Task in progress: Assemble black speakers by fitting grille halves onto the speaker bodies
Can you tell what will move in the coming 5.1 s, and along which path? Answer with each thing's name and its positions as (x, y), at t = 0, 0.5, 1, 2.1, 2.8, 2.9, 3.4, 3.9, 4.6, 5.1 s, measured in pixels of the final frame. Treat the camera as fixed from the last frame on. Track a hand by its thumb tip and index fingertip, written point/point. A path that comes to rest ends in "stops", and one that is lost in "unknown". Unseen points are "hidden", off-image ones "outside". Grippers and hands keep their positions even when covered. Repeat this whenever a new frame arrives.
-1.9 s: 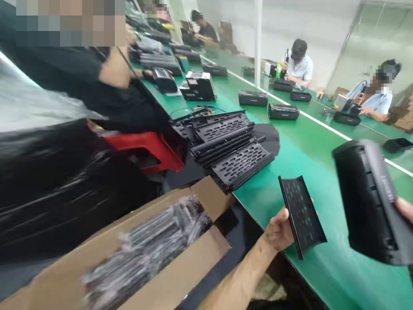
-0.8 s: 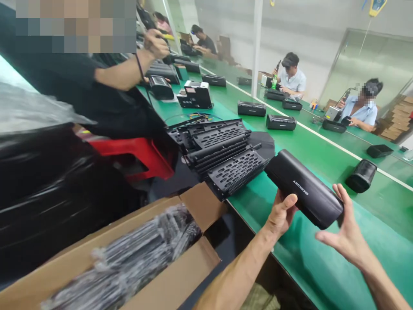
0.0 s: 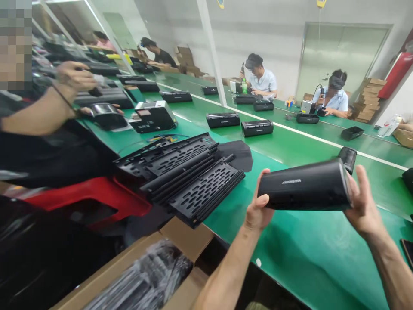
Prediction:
black speaker body: (305, 187) (295, 200) (299, 204) (305, 203) (303, 180) (308, 161) (331, 153) stops
black slotted grille half: hidden hidden hidden hidden (307, 176) (309, 156) (332, 149) stops
black slotted grille half: (177, 157) (177, 157) (177, 157) (177, 157) (177, 157) (177, 157) (177, 157) (177, 157) (175, 150) (295, 232)
black mesh fabric sheet: hidden hidden hidden hidden hidden hidden (236, 158) (236, 158) (238, 162) (311, 178)
left hand: (275, 196)/(279, 173) (287, 211)/(275, 177) (275, 212)/(268, 182) (283, 203)/(278, 179) (280, 168)/(275, 162) (283, 172)/(275, 163) (289, 186)/(287, 183) (164, 189)/(170, 196) (146, 146)/(149, 150) (273, 215)/(272, 221)
right hand: (338, 217)/(341, 167) (318, 213)/(306, 182) (328, 227)/(329, 184) (329, 216)/(331, 188) (321, 181)/(316, 188) (322, 164)/(317, 171) (307, 161)/(312, 164) (258, 169)/(260, 174) (266, 164)/(268, 170) (315, 164)/(324, 179)

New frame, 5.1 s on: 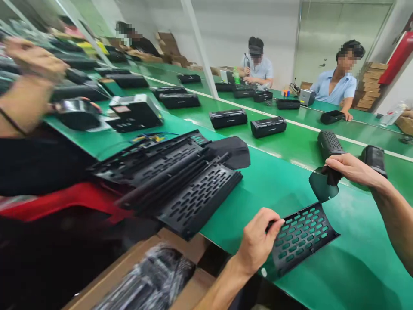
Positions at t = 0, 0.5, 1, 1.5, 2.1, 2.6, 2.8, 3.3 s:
black mesh fabric sheet: (324, 183) (314, 233) (311, 234) (316, 229) (313, 230) stops
left hand: (277, 220)/(276, 226) (295, 216)/(297, 218) (282, 225)/(277, 225) (289, 221)/(279, 214) (282, 224)/(280, 216) (282, 225)/(281, 217) (282, 223)/(281, 217) (282, 221)/(281, 214)
right hand: (322, 162)/(331, 177) (321, 202)/(328, 219) (320, 213)/(318, 208) (323, 218)/(322, 217) (324, 221)/(323, 219) stops

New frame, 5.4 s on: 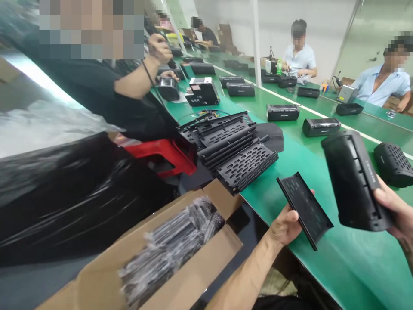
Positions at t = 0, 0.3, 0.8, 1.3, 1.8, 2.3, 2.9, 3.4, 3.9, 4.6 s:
black speaker body: (355, 181) (331, 194) (320, 199) (322, 191) (337, 184) (354, 172) (336, 188) (333, 187) (339, 190) (331, 181)
black slotted grille half: (305, 209) (306, 208) (305, 203) (312, 199) (327, 200) hidden hidden hidden hidden hidden
left hand: (297, 213)/(310, 193) (311, 218)/(316, 192) (321, 217)/(320, 181) (323, 203)/(317, 176) (309, 193)/(296, 149) (305, 181)/(312, 167) (309, 191)/(301, 160) (299, 186)/(293, 159) (303, 196)/(295, 161) (303, 168)/(304, 161)
right hand: (380, 185)/(359, 167) (337, 208)/(340, 169) (330, 211)/(331, 172) (331, 212)/(338, 170) (348, 209)/(359, 181) (361, 210)/(380, 161) (338, 209)/(348, 169) (345, 202)/(349, 180) (351, 212)/(356, 177) (345, 185)/(345, 173)

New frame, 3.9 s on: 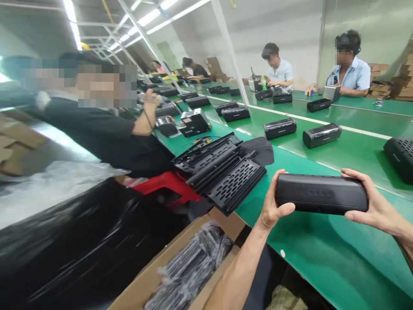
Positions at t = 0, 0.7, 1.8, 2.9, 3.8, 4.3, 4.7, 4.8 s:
black speaker body: (321, 194) (320, 184) (320, 182) (356, 155) hidden hidden hidden hidden
left hand: (292, 205)/(283, 170) (294, 175)/(296, 167) (297, 162)/(300, 163) (292, 171)/(286, 160) (207, 175)/(204, 174) (201, 162)/(196, 163) (198, 160)/(200, 161) (198, 159)/(201, 160)
right hand: (344, 213)/(345, 175) (338, 185)/(338, 172) (330, 167)/(330, 170) (362, 164)/(364, 157) unknown

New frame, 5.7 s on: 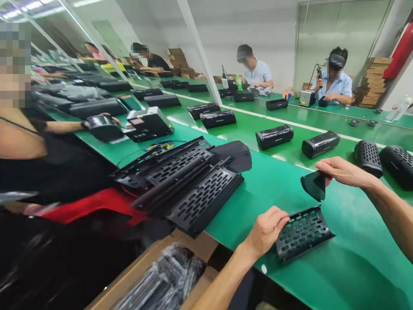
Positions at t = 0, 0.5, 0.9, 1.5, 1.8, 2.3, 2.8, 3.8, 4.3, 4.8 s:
black slotted grille half: (303, 233) (307, 233) (306, 228) (305, 228) (307, 225) (305, 224) (305, 223) (300, 217) (295, 243) (279, 228)
black mesh fabric sheet: (314, 184) (309, 229) (308, 227) (307, 229) (310, 225) (308, 223) (307, 222) (309, 215) (299, 236) (268, 225)
black speaker body: (320, 144) (320, 144) (320, 144) (320, 144) (320, 144) (320, 144) (320, 144) (320, 144) (320, 144) (338, 150)
left hand: (287, 217)/(290, 221) (291, 217)/(291, 215) (289, 219)/(287, 216) (282, 213)/(278, 216) (287, 214)/(281, 212) (284, 215)/(282, 212) (282, 220)/(281, 208) (274, 218)/(274, 201) (285, 214)/(307, 241) (259, 219)/(287, 217)
right hand: (314, 163)/(326, 178) (312, 197)/(320, 217) (318, 220)/(336, 229) (322, 212)/(325, 215) (321, 210)/(322, 211) (321, 212)/(321, 213) (322, 213)/(322, 212) (323, 204)/(320, 205) (322, 179)/(324, 177) (340, 141)/(339, 144)

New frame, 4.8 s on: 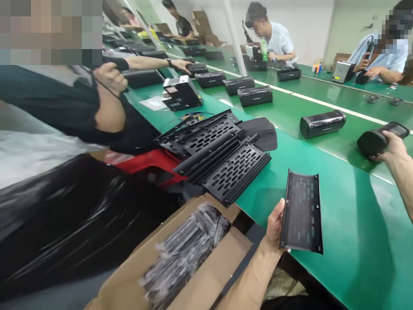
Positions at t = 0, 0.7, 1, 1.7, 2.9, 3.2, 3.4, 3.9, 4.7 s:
black slotted grille half: (303, 212) (312, 222) (311, 214) (304, 210) (339, 212) (353, 204) (362, 199) hidden hidden
black mesh fabric sheet: (302, 212) (312, 222) (311, 214) hidden hidden hidden hidden hidden hidden
black speaker body: (381, 140) outside (366, 240) (305, 292) (364, 243) (402, 223) (387, 193) (368, 232) hidden
left hand: (283, 199)/(309, 202) (294, 223)/(308, 208) (306, 225)/(315, 194) (313, 224)/(317, 183) (305, 201)/(304, 154) (306, 194)/(315, 165) (316, 204)/(305, 159) (295, 203)/(288, 161) (299, 207)/(290, 166)
right hand: (380, 130)/(378, 133) outside (368, 220)/(363, 164) (334, 219)/(328, 175) (368, 215)/(370, 182) unknown

